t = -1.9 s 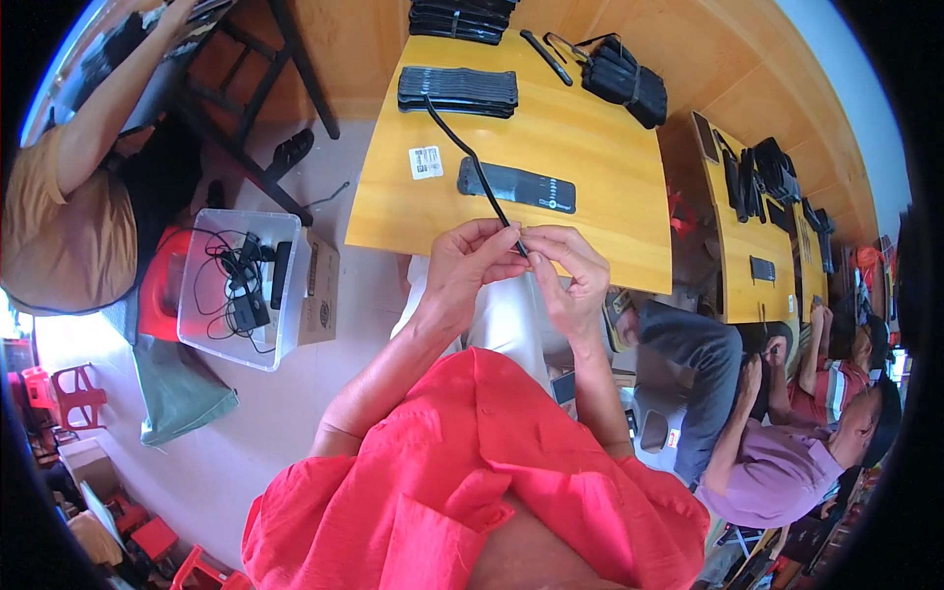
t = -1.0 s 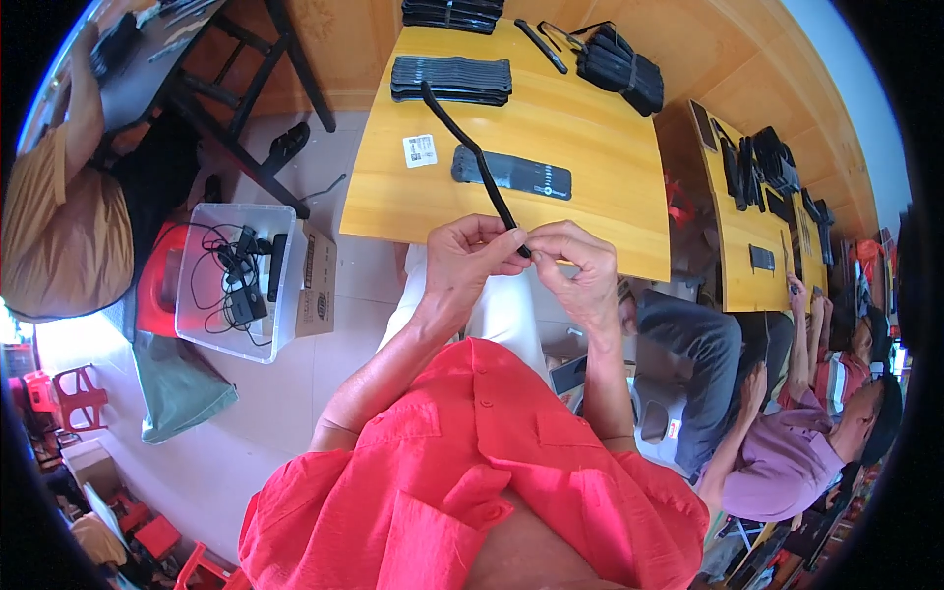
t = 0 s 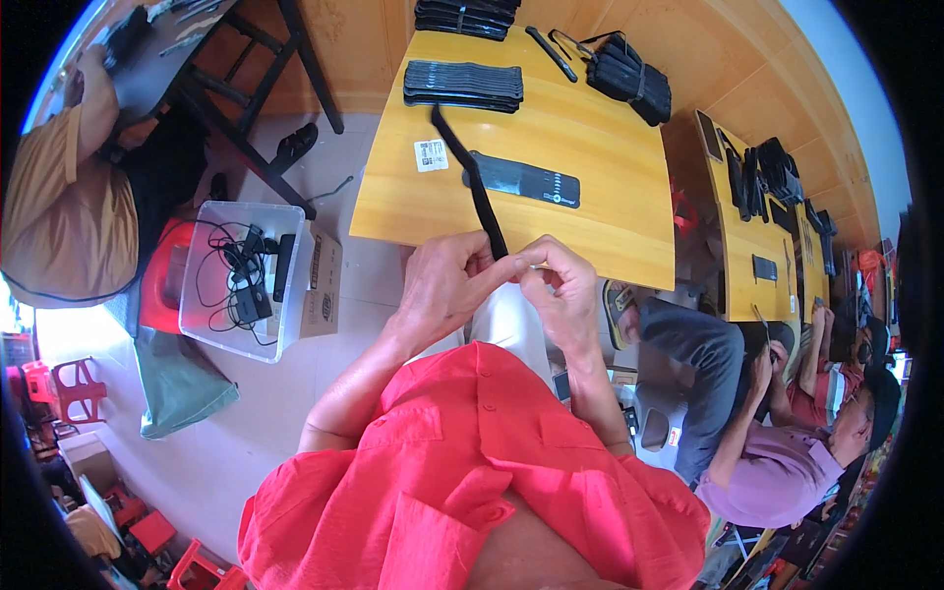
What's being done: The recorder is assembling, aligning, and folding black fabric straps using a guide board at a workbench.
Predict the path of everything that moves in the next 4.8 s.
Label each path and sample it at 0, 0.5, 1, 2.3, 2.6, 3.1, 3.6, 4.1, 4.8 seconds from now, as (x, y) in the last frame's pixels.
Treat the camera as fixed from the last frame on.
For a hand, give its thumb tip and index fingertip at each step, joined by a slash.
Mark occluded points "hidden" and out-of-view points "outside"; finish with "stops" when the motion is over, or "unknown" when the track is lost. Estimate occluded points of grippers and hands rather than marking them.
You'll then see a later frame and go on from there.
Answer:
black hook-and-loop strap: (474, 174) (484, 203) (468, 184) (502, 226) (520, 262) (430, 309) (370, 164) (389, 184) (389, 184)
black hook-and-loop strap: hidden hidden hidden hidden hidden (586, 298) (604, 310) (592, 314) (523, 256)
left hand: (517, 264)/(478, 274) (503, 276)/(487, 283) (504, 267)/(489, 277) (514, 272)/(504, 307) (521, 285)/(500, 320) (347, 304)/(326, 320) (333, 207)/(329, 241) (367, 232)/(358, 253) (476, 263)/(478, 264)
right hand: (520, 270)/(516, 266) (509, 281)/(505, 282) (512, 269)/(517, 272) (514, 279)/(517, 284) (538, 285)/(536, 313) (642, 276)/(644, 288) (641, 293)/(643, 311) (647, 304)/(645, 299) (585, 254)/(582, 244)

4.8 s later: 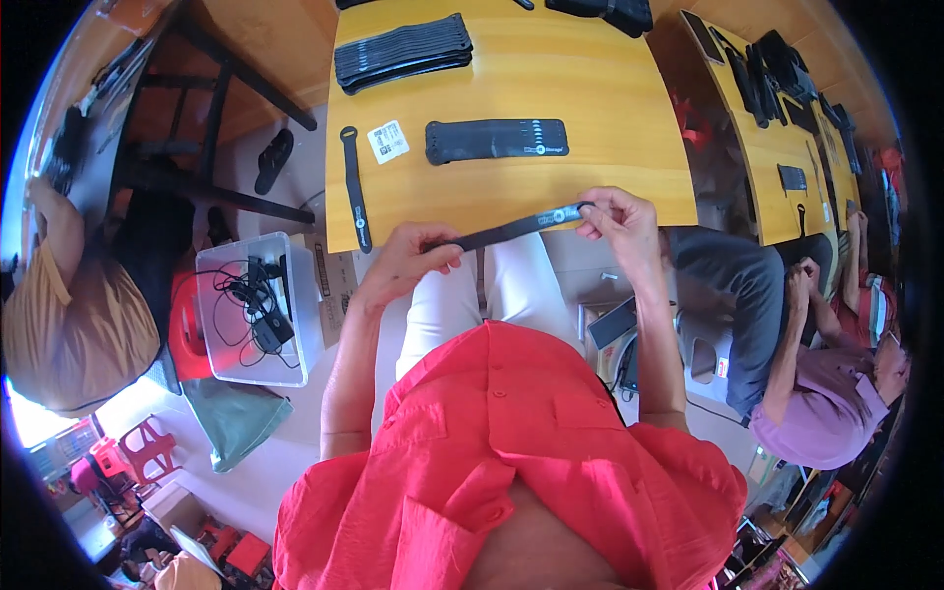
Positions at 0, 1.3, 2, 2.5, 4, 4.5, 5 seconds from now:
black hook-and-loop strap: (513, 229) (498, 158) stops
left hand: (462, 251)/(466, 250) (431, 167)/(432, 163) stops
right hand: (584, 210)/(579, 198) (570, 157)/(571, 154) stops

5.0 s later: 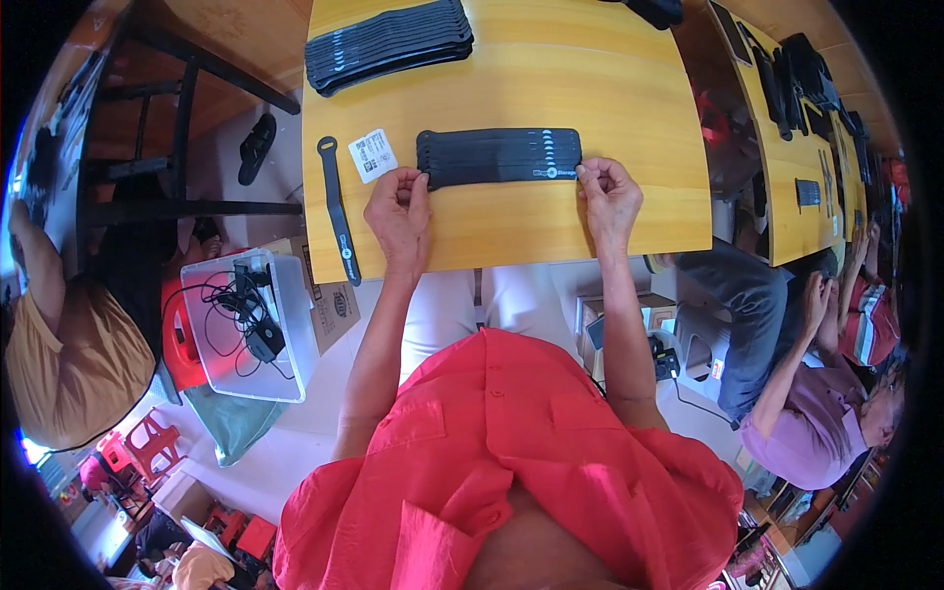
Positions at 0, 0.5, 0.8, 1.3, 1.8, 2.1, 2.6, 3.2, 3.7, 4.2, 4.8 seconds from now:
black hook-and-loop strap: (335, 209) (335, 209) (335, 209) (335, 209) (335, 209) (335, 209) (335, 209) (353, 260) (389, 303) (364, 333) (369, 314)
left hand: (423, 177)/(420, 176) (422, 175)/(418, 173) (419, 177)/(415, 175) (412, 175)/(409, 170) (487, 145)/(459, 104) (484, 147)/(455, 106) (363, 229)/(327, 219) (370, 280)/(370, 272) (400, 299)/(398, 280) (427, 346)/(416, 330) (428, 355)/(422, 338)
right hand: (581, 167)/(584, 165) (580, 164)/(583, 163) (579, 167)/(583, 167) (593, 163)/(590, 159) (503, 133)/(526, 98) (519, 141)/(551, 105) (604, 156)/(619, 135) (478, 275)/(473, 250) (437, 318)/(434, 303) (449, 339)/(428, 328) (449, 343)/(437, 331)

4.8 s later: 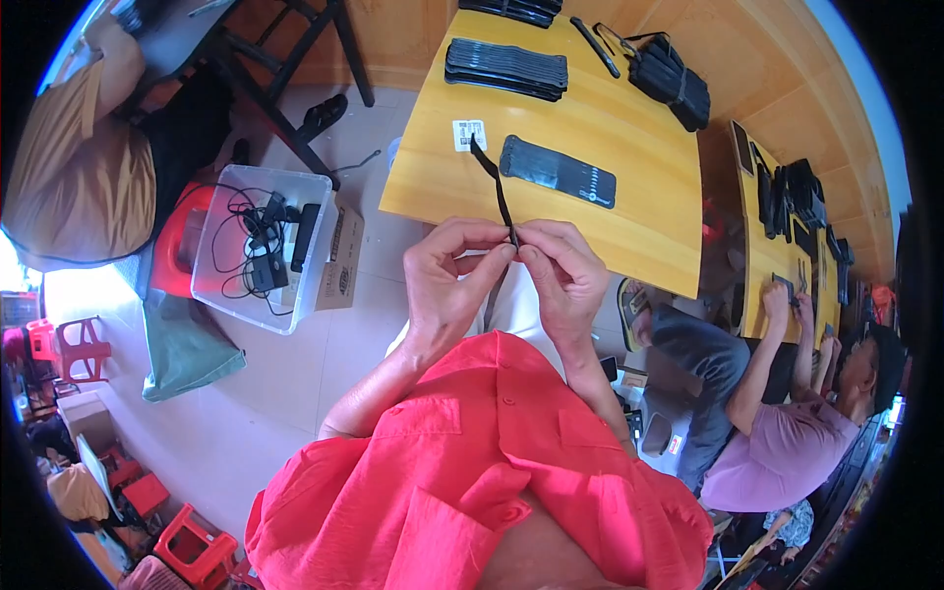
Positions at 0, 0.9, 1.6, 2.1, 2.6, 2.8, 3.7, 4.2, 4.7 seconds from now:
black hook-and-loop strap: (497, 180) (501, 179) (503, 179) (495, 184) (494, 183) (482, 186) (448, 184) stops
left hand: (505, 251)/(506, 234) (510, 242)/(516, 235) (507, 241)/(514, 236) (504, 236)/(507, 236) (502, 247)/(500, 243) (500, 248)/(498, 244) (493, 236)/(486, 243) (486, 237)/(474, 254) (479, 238)/(470, 248)
right hand: (522, 250)/(520, 232) (529, 244)/(527, 230) (526, 245)/(524, 230) (522, 245)/(520, 228) (518, 247)/(517, 236) (516, 246)/(513, 237) (507, 236)/(507, 231) (496, 243)/(493, 240) (492, 243)/(490, 240)

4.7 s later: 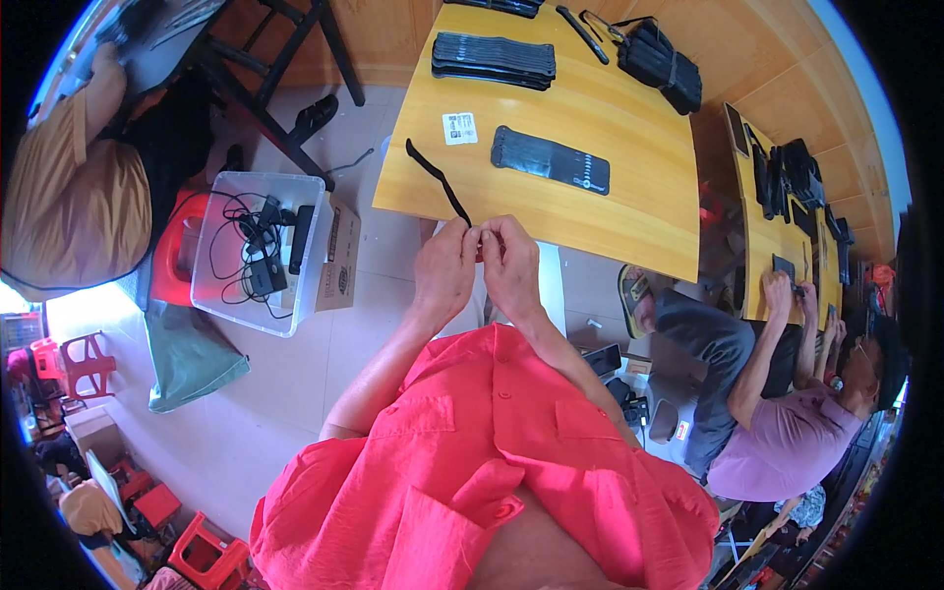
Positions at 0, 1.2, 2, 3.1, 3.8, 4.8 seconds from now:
black hook-and-loop strap: (441, 178) (451, 157) (482, 164) (465, 175) (478, 211) (365, 116)
left hand: (474, 230)/(466, 240) (478, 228)/(476, 224) (472, 234)/(483, 235) (482, 223)/(469, 240) (489, 236)/(481, 265) (320, 151)/(329, 177)
right hand: (488, 234)/(485, 231) (494, 221)/(494, 218) (483, 236)/(485, 232) (492, 224)/(490, 218) (494, 240)/(494, 254) (625, 280)/(627, 291)

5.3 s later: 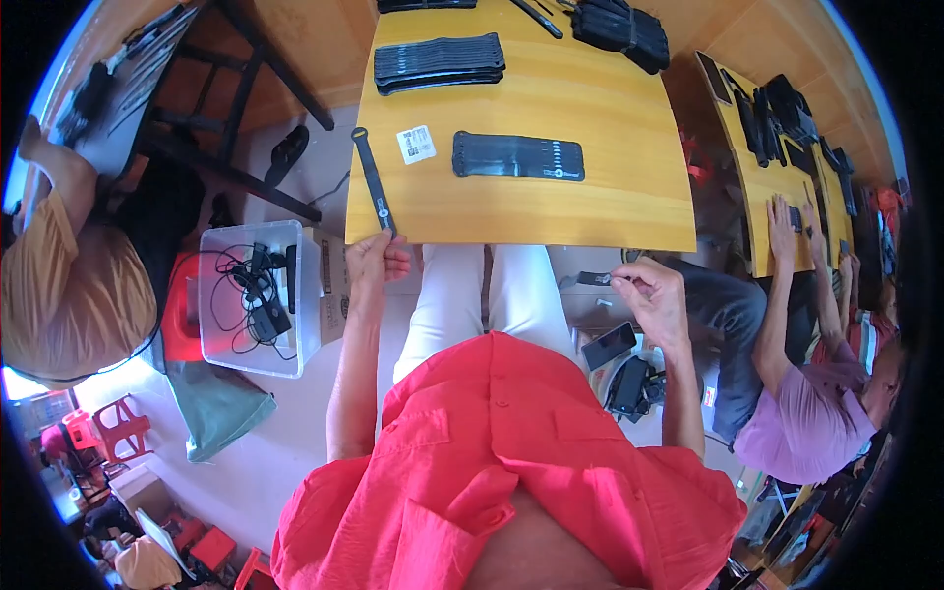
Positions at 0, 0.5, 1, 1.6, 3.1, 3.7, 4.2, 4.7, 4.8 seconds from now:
black hook-and-loop strap: (587, 277) (578, 282) (525, 235) (519, 197) (519, 185) stops
left hand: (386, 228)/(402, 241) (452, 251)/(441, 227) (470, 239)/(476, 235) (453, 192)/(453, 186) (456, 177)/(452, 177) stops
right hand: (619, 282)/(617, 274) (592, 288)/(588, 274) (597, 224)/(595, 215) (587, 198)/(587, 197) (586, 188)/(587, 186) stops

